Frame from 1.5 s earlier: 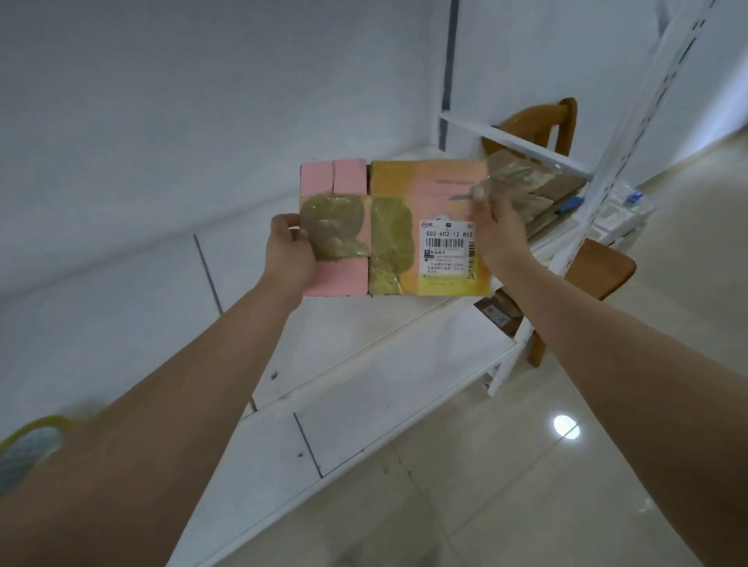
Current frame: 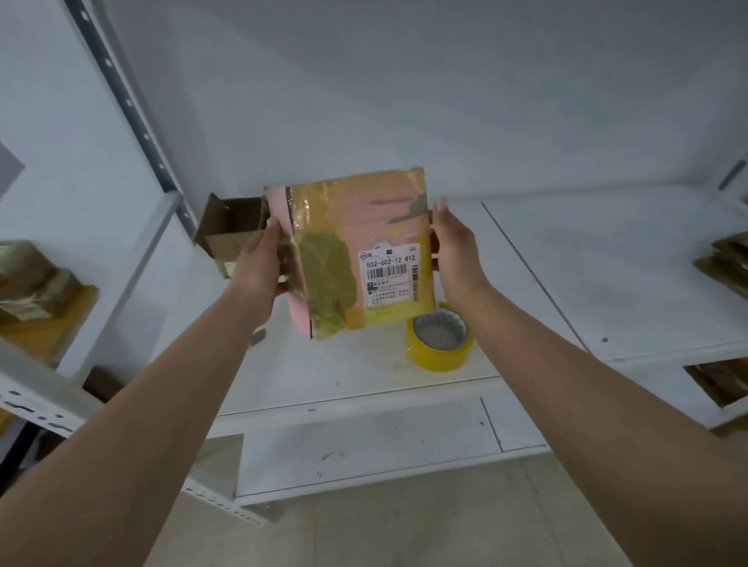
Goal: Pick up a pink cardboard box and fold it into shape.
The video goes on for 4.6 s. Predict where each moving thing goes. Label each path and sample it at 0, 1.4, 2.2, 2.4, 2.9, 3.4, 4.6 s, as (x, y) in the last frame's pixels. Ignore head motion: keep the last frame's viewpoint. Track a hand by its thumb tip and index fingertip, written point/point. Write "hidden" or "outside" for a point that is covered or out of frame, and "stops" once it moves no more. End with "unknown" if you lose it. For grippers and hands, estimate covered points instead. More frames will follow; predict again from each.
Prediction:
pink and yellow cardboard box: (351, 254) (305, 320) (307, 336) (302, 334) (313, 333) (313, 335) (271, 339)
yellow tape roll: (439, 339) (439, 339) (439, 339) (439, 339) (439, 339) (442, 334) (323, 286)
left hand: (273, 217)/(293, 228) (253, 271)/(292, 278) (211, 260)/(268, 265) (283, 303)/(280, 277) (331, 313)/(335, 277) (328, 311)/(335, 276) (280, 256)/(307, 249)
right hand: (433, 201)/(407, 232) (352, 283)/(355, 270) (375, 286)/(354, 301) (393, 285)/(355, 300) (360, 303)/(380, 287) (434, 358)/(432, 341) (314, 300)/(319, 295)

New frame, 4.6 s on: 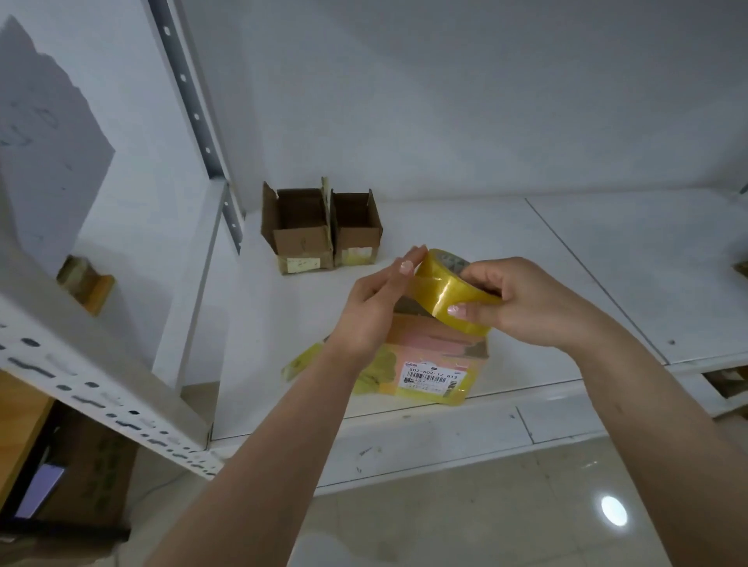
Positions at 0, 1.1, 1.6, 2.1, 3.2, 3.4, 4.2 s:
yellow tape roll: (452, 292) (461, 302) (435, 293) (427, 295) (430, 298) (430, 297) (541, 360)
left hand: (413, 261)/(427, 252) (344, 254)/(362, 240) (290, 265)/(313, 255) (322, 311)/(327, 308) (345, 282)/(343, 270) (433, 356)/(396, 256) (420, 359)/(403, 278)
right hand: (445, 308)/(450, 303) (441, 240)/(450, 279) (434, 243)/(421, 274) (420, 250)/(418, 277) (428, 247)/(431, 280) (432, 243)/(434, 278) (487, 311)/(519, 339)

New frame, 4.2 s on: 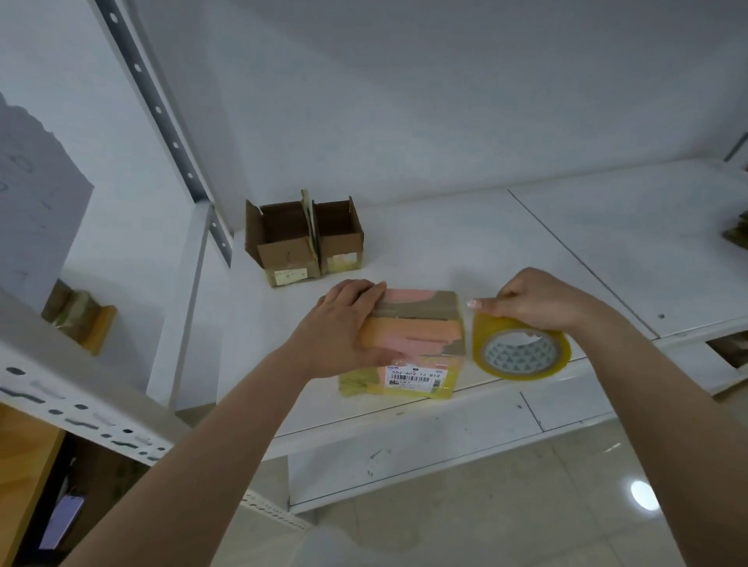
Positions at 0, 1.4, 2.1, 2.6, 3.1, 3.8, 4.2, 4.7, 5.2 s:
pink and yellow cardboard box: (403, 343) (389, 340) (359, 344) (359, 344) (346, 338) (341, 341) (345, 334) (371, 328) (365, 324)
yellow tape roll: (520, 345) (490, 359) (502, 366) (506, 366) (499, 372) (520, 388) (516, 369) (501, 348) (471, 336)
yellow utility knife: hidden (279, 288) (416, 285) (446, 319) (451, 323) (424, 296) (438, 300) (373, 294) (421, 257)
left hand: (402, 356)/(382, 279) (279, 293)/(275, 295) (413, 278)/(411, 311) (441, 306)/(422, 328) (427, 310)/(414, 326) (418, 308)/(404, 302) (411, 327)/(411, 306) (392, 304)/(399, 281) (449, 262)/(432, 286)
right hand: (463, 303)/(499, 326) (449, 312)/(468, 339) (451, 334)/(454, 321) (465, 323)/(459, 327) (463, 323)/(456, 327) (491, 342)/(493, 347) (491, 316)/(485, 321) (472, 289)/(464, 291) (443, 272)/(434, 284)

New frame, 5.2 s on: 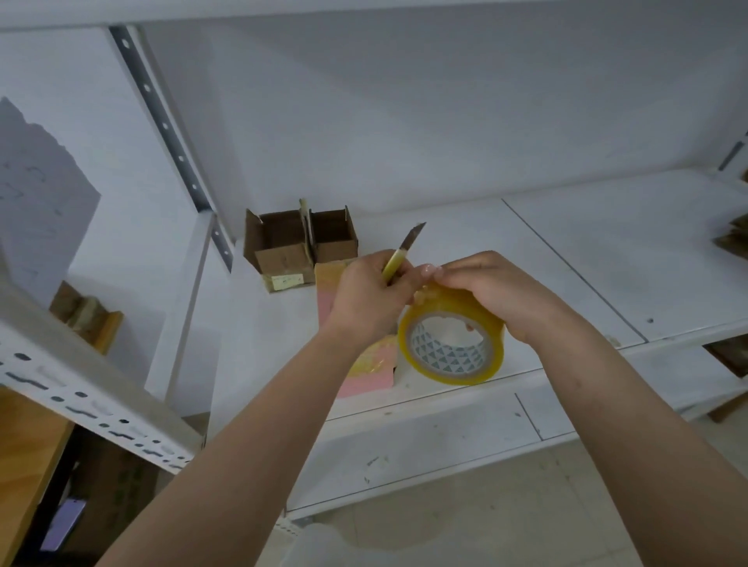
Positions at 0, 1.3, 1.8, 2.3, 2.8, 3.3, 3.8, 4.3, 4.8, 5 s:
pink and yellow cardboard box: (354, 333) (354, 333) (354, 333) (355, 322) (351, 326) (363, 326) (367, 328) (352, 321) (359, 319) (340, 317)
yellow tape roll: (450, 334) (442, 367) (430, 374) (430, 373) (470, 379) (484, 374) (488, 388) (490, 388) (487, 367) (494, 355)
yellow utility knife: (399, 257) (306, 353) (286, 343) (397, 283) (390, 293) (416, 331) (404, 300) (393, 292) (375, 290) (333, 281)
left hand: (430, 264)/(413, 287) (313, 338)/(321, 376) (305, 328)/(307, 357) (399, 278)/(400, 314) (388, 286)/(392, 320) (417, 324)/(392, 348) (410, 308)/(400, 320) (381, 329)/(376, 291) (372, 308)/(364, 307) (323, 298)/(329, 288)
right hand: (424, 273)/(415, 285) (398, 333)/(411, 340) (392, 334)/(403, 340) (406, 342)/(400, 342) (416, 347)/(423, 346) (441, 335)/(436, 340) (447, 342)/(443, 343) (455, 343)/(450, 348) (461, 320)/(452, 326) (472, 309)/(463, 314)

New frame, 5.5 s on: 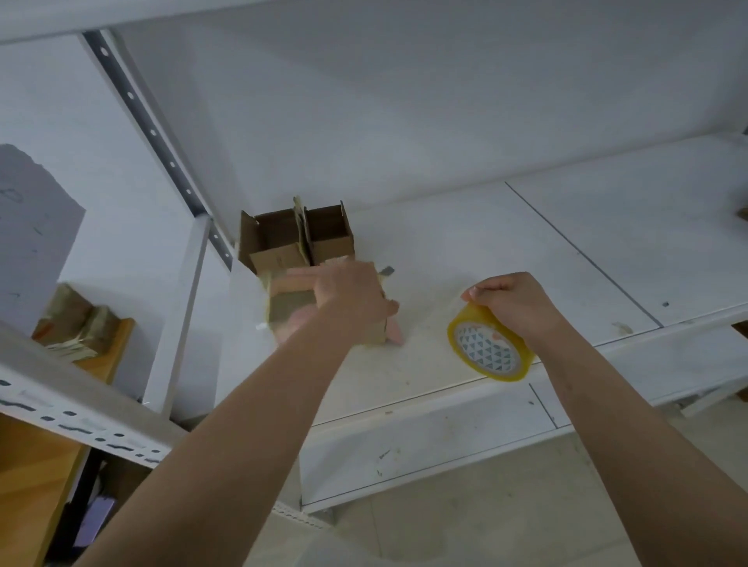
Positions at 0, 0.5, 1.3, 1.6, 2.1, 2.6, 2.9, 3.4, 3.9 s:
pink and yellow cardboard box: (325, 309) (330, 297) (343, 329) stops
yellow tape roll: (490, 343) (456, 335) (445, 336) (446, 343) (445, 345) (424, 330) (466, 335) (448, 355) (447, 366)
yellow utility knife: (382, 274) (330, 312) (338, 279) (367, 278) (355, 272) (331, 268) (241, 281) (245, 322) (273, 342)
left hand: (393, 298)/(366, 275) (343, 326)/(338, 277) (346, 273)/(356, 289) (425, 285)/(397, 299) (377, 260)/(396, 303) (359, 270)/(336, 301) (281, 276)/(273, 308) (272, 312)/(264, 343) (295, 330)/(293, 361)
right hand: (465, 291)/(460, 295) (428, 285)/(420, 291) (408, 278)/(396, 284) (405, 281)/(397, 287) (402, 288)/(394, 296) (403, 272)/(396, 273) (410, 284)/(422, 282) (392, 312)/(413, 311) (394, 328)/(414, 325)

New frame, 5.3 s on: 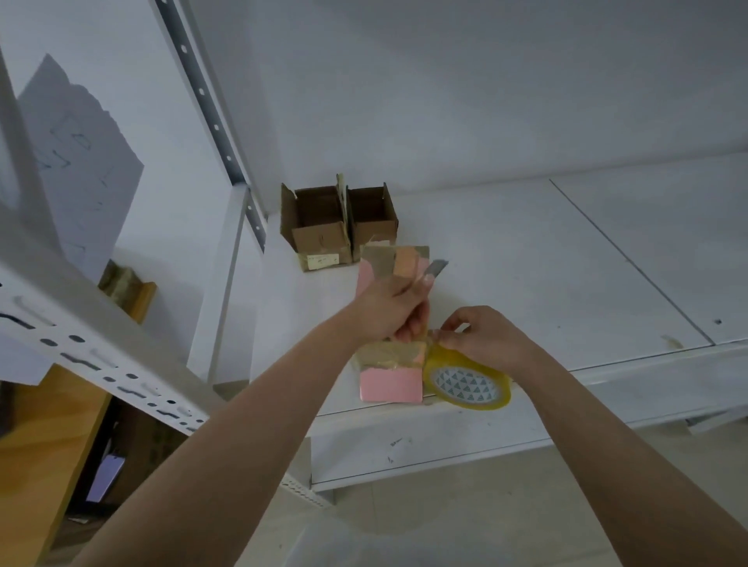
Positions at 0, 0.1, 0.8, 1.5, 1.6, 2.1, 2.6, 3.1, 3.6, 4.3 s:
pink and yellow cardboard box: (393, 325) (391, 333) (400, 334) (399, 335) (397, 336) (399, 332) (393, 321) (393, 321) (393, 321) (414, 341)
yellow tape roll: (466, 378) (468, 379) (532, 411) (547, 429) (550, 425) (553, 378) (513, 330) (504, 314) (511, 322) (511, 322)
yellow utility knife: (429, 275) (419, 287) (445, 312) (441, 319) (437, 321) (421, 286) (450, 302) (307, 303) (309, 329) (310, 362)
left hand: (433, 271)/(424, 316) (420, 285)/(412, 329) (442, 307)/(436, 343) (434, 320)/(419, 345) (437, 324)/(419, 344) (460, 287)/(429, 308) (480, 305)/(476, 324) (319, 298)/(330, 304) (344, 310)/(351, 289) (408, 374)/(403, 339)
right hand: (426, 330)/(438, 334) (427, 329)/(437, 336) (470, 361)/(477, 366) (495, 370)/(490, 384) (500, 362)/(495, 376) (511, 314)/(500, 322) (497, 283)/(488, 292) (506, 305)/(505, 293) (450, 314)/(453, 286) (427, 376)/(435, 343)

